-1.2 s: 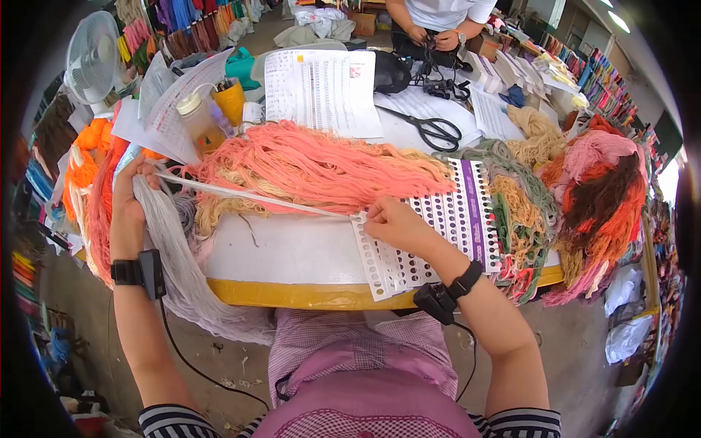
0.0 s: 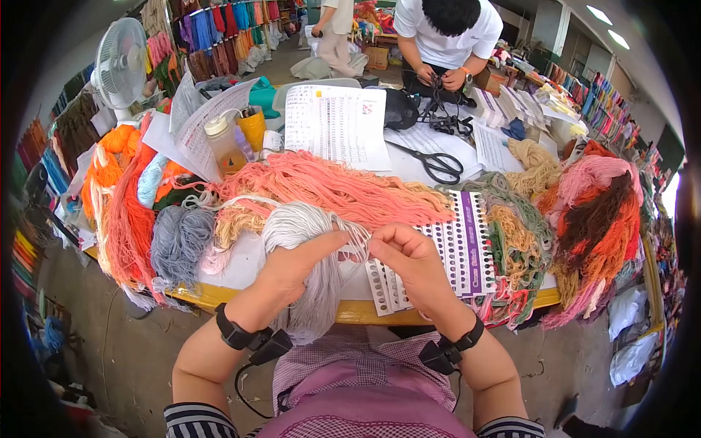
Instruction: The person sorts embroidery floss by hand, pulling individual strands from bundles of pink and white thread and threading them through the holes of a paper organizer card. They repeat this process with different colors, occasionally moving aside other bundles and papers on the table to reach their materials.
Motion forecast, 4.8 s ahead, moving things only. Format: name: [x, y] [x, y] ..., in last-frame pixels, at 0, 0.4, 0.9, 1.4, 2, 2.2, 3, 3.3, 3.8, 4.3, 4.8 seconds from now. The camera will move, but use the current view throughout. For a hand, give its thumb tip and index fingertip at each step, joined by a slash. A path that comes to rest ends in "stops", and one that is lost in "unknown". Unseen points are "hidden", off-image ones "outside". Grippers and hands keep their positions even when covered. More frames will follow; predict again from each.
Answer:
pale grey-white floss bundle: [310, 263] [311, 263] [309, 266] [198, 293] [272, 242] [319, 275] [327, 272] [315, 268] [328, 275] [202, 263] [315, 271]
white floss strand: hidden hidden [368, 228] [521, 263] [513, 276] [487, 277] [472, 268] [464, 266] [464, 272] [286, 202] [263, 197]
left hand: [344, 236]/[351, 230] [343, 239]/[353, 232] [333, 222]/[346, 223] [132, 214]/[137, 209] [301, 187]/[309, 190] [359, 224]/[360, 229] [366, 232]/[369, 239] [339, 219]/[343, 220] [374, 244]/[365, 249] [181, 159]/[183, 164] [318, 211]/[350, 218]
right hand: [374, 246]/[369, 245] [365, 255]/[361, 248] [385, 237]/[380, 243] [607, 227]/[608, 228] [458, 217]/[453, 212] [394, 234]/[394, 234] [383, 245]/[389, 235] [379, 251]/[387, 238] [376, 258]/[391, 231] [374, 261]/[388, 236] [356, 247]/[346, 245]

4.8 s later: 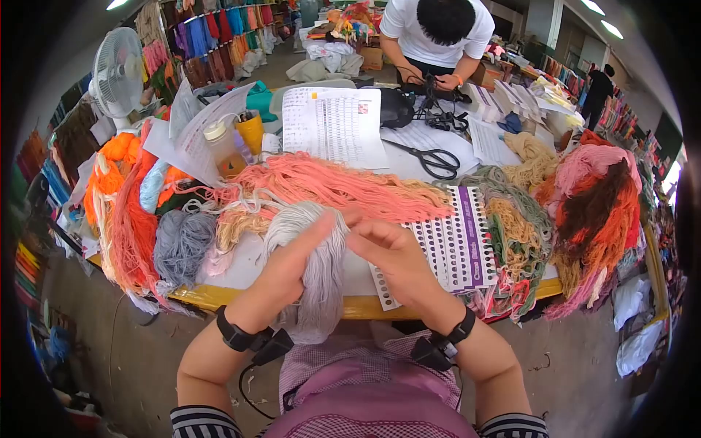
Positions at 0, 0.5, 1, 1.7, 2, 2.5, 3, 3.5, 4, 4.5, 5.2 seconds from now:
pale grey-white floss bundle: [315, 266] [323, 262] [324, 262] [324, 265] [324, 265] [235, 278] [231, 242] [345, 278] [345, 274] [342, 265] [219, 265]
white floss strand: hidden hidden hidden hidden [372, 235] [497, 271] [541, 274] [485, 261] [480, 260] [468, 255] [309, 210]
left hand: [316, 207]/[348, 213] [353, 236]/[362, 230] [353, 232]/[362, 226] [352, 237]/[365, 232] [355, 240]/[364, 232] [172, 197]/[187, 186] [218, 179]/[230, 171] [381, 231]/[383, 241] [389, 228]/[391, 236] [366, 209]/[374, 213] [208, 170]/[211, 177]
right hand: [354, 241]/[345, 239] [384, 241]/[376, 242] [372, 251]/[370, 243] [375, 252]/[372, 248] [379, 250]/[378, 244] [531, 249]/[532, 248] [604, 188]/[602, 182] [394, 231]/[397, 229] [393, 240]/[397, 229] [391, 247]/[401, 222] [391, 246]/[403, 230]

